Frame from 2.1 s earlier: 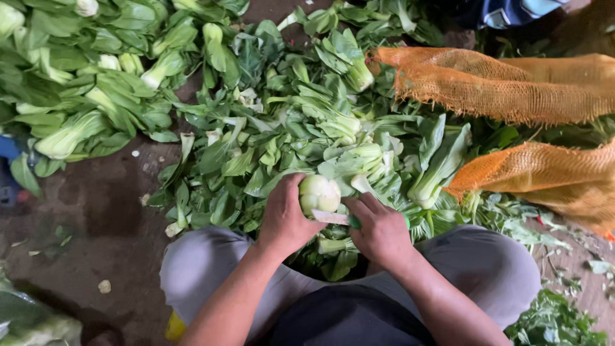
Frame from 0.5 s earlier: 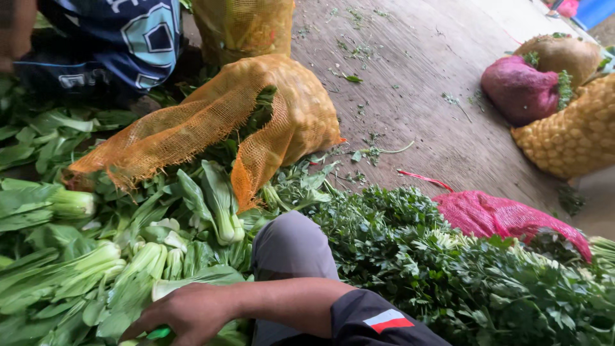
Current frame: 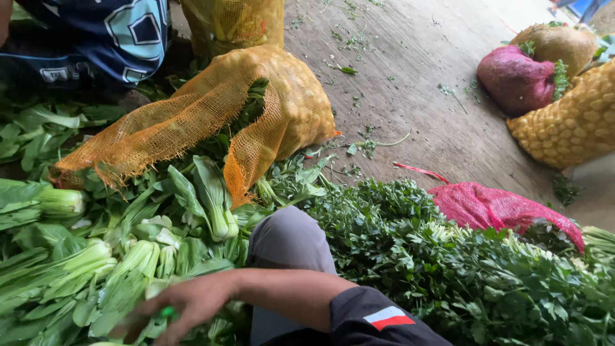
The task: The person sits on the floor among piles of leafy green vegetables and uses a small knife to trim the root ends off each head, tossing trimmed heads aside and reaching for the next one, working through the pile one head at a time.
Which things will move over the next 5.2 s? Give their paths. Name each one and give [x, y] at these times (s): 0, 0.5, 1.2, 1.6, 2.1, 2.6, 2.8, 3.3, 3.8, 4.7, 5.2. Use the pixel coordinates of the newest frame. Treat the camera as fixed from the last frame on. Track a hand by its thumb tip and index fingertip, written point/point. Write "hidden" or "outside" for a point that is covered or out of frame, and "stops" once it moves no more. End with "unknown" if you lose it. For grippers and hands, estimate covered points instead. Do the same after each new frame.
small knife with green handle: [167, 311] [169, 253] [154, 275] [155, 240] [188, 237] [217, 234] [172, 251] [154, 330] [169, 325] [179, 304] [169, 322]
large bok choy head: hidden [147, 293] [150, 339] outside hidden hidden hidden hidden hidden hidden hidden
long-leaved bok choy head: [211, 200] [211, 200] [211, 200] [211, 200] [211, 200] [174, 204] [112, 258] outside outside [141, 318] outside
right hand: outside/[126, 323] [152, 286]/[145, 281] [143, 297]/[134, 290] [141, 264]/[140, 251] [195, 208]/[216, 204] [159, 225]/[185, 224] [130, 252]/[152, 257] [165, 331]/[131, 322] [172, 318]/[162, 308] [178, 334]/[154, 279] [166, 341]/[130, 322]

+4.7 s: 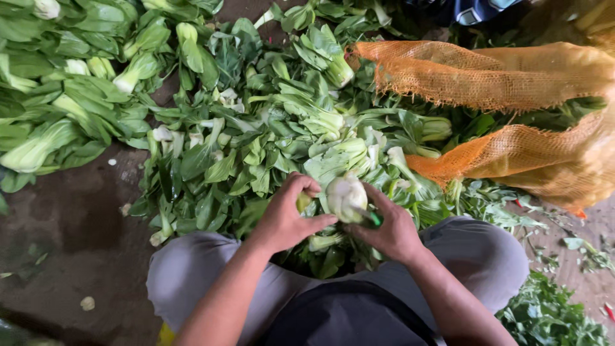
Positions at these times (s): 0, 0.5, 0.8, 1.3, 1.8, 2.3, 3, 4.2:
small knife with green handle: [370, 216] [370, 225] [359, 224] [384, 207] [364, 205] [364, 222] [388, 172] [415, 160]
long-leaved bok choy head: [346, 199] [324, 198] [340, 208] [346, 219] [302, 215] [325, 205] [304, 224] hidden
left hand: [332, 220]/[313, 186] [345, 226]/[326, 184] [343, 236]/[331, 192] [337, 246]/[333, 200] [321, 225]/[329, 194] [328, 220]/[312, 180] [301, 187]/[303, 181] [120, 10]/outside
right hand: [354, 234]/[370, 184] [354, 232]/[354, 199] [367, 232]/[358, 205] [387, 217]/[383, 199] [343, 208]/[352, 190] [347, 224]/[346, 202] [375, 176]/[378, 155] [402, 165]/[408, 150]

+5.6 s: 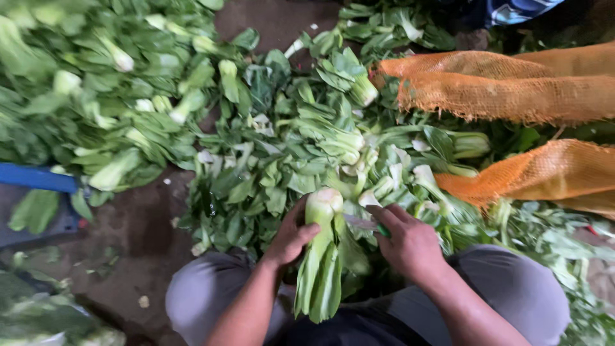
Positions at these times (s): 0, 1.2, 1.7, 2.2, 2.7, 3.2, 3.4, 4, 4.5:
small knife with green handle: [377, 228] [361, 250] [364, 245] [365, 243] [403, 248] [390, 216] [403, 187] [419, 207] [399, 218]
pale bok choy head: [323, 240] [332, 246] [331, 256] [339, 232] [371, 251] [357, 255] [212, 22] hidden hidden
round-based bok choy head: hidden hidden hidden hidden hidden hidden hidden [277, 174] [274, 205]
left hand: [318, 228]/[325, 195] [328, 259]/[323, 218] [332, 270]/[329, 233] [337, 239]/[329, 211] [335, 238]/[336, 214] [335, 231]/[353, 222] [167, 76]/[201, 60] [275, 163]/[259, 159] [279, 193]/[275, 184]
right hand: [377, 233]/[370, 206] [366, 255]/[357, 228] [367, 254]/[365, 232] [341, 255]/[344, 212] [391, 269]/[392, 234] [373, 217]/[371, 211] [386, 195]/[388, 185] [395, 209]/[396, 195] [378, 218]/[380, 201]

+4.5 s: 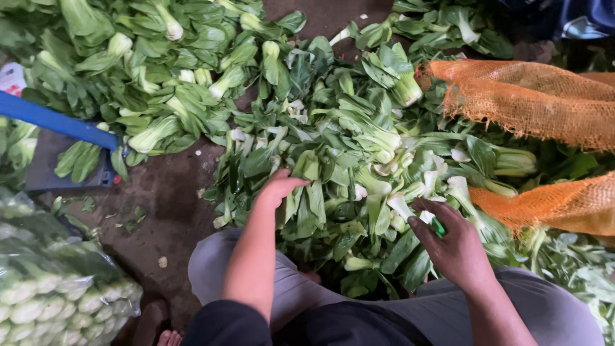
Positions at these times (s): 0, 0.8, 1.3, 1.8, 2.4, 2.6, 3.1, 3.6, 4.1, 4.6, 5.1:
small knife with green handle: [435, 225] [395, 243] [390, 238] [419, 228] [402, 248] [425, 250] [413, 216] [476, 203] [535, 194] [502, 196] [394, 229]
round-based bok choy head: [303, 192] [358, 215] [365, 225] [352, 225] [364, 235] [392, 241] [358, 224] hidden hidden hidden hidden
leafy bok choy head: [373, 137] [373, 137] [373, 137] [373, 137] [373, 137] [373, 137] [373, 137] [373, 137] [388, 124] [379, 141] [366, 204]
left hand: [310, 181]/[307, 171] [366, 233]/[348, 195] [366, 235]/[355, 201] [364, 237]/[342, 200] [356, 261]/[356, 229] [349, 197]/[355, 184] [363, 230]/[370, 218] outside [400, 135]/[404, 124] [385, 156]/[384, 122] [382, 228]/[363, 185]
right hand: [413, 222]/[418, 205] [401, 249]/[393, 219] [392, 247]/[392, 218] [419, 234]/[425, 221] [384, 267]/[385, 215] [405, 269]/[406, 221] [403, 215]/[405, 186] [448, 202]/[446, 190] [499, 186]/[500, 175] [480, 189]/[486, 174] [399, 240]/[395, 200]

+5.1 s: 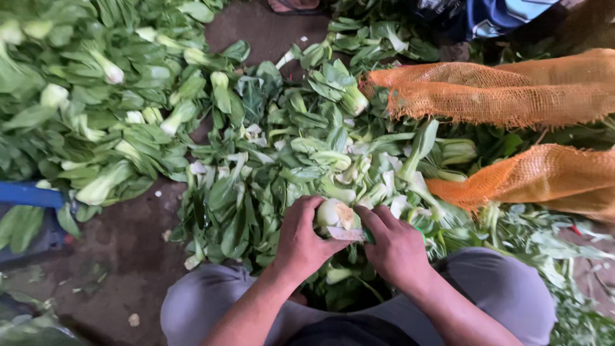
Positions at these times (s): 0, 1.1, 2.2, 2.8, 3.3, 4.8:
small knife with green handle: [363, 235] [368, 238] [394, 236] [419, 214] [443, 193] [436, 209]
leafy bok choy head: [333, 216] [334, 225] [338, 229] [204, 93] hidden hidden
small bok choy head: [324, 156] [324, 156] [324, 156] [331, 153] [334, 151] [238, 121]
left hand: [351, 237]/[326, 199] [352, 243]/[329, 206] [342, 247]/[340, 214] [178, 127]/[211, 110] [344, 160]/[351, 144] [331, 235]/[327, 205]
right hand: [371, 244]/[359, 207] [344, 257]/[348, 212] [370, 250]/[371, 218] [385, 209]/[393, 185] [417, 191]/[429, 169] [413, 208]/[420, 187]

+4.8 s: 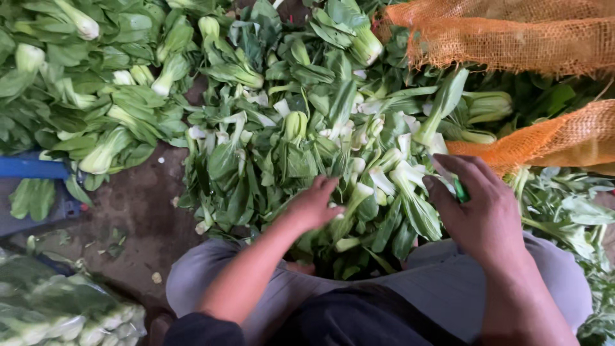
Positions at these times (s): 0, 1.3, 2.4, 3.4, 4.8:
small knife with green handle: [456, 185] [353, 223] [375, 217] [396, 203] [385, 172]
slender bok choy head: [332, 197] [325, 216] [355, 245] [316, 218] [341, 216]
left hand: [339, 203]/[335, 171] [335, 230]/[312, 202] [301, 188]/[309, 178] [318, 227]/[318, 184] [318, 193]/[330, 193]
right hand: [429, 184]/[440, 159] [364, 231]/[353, 202] [359, 251]/[351, 222] [382, 205]/[379, 182] [370, 178]/[374, 158]

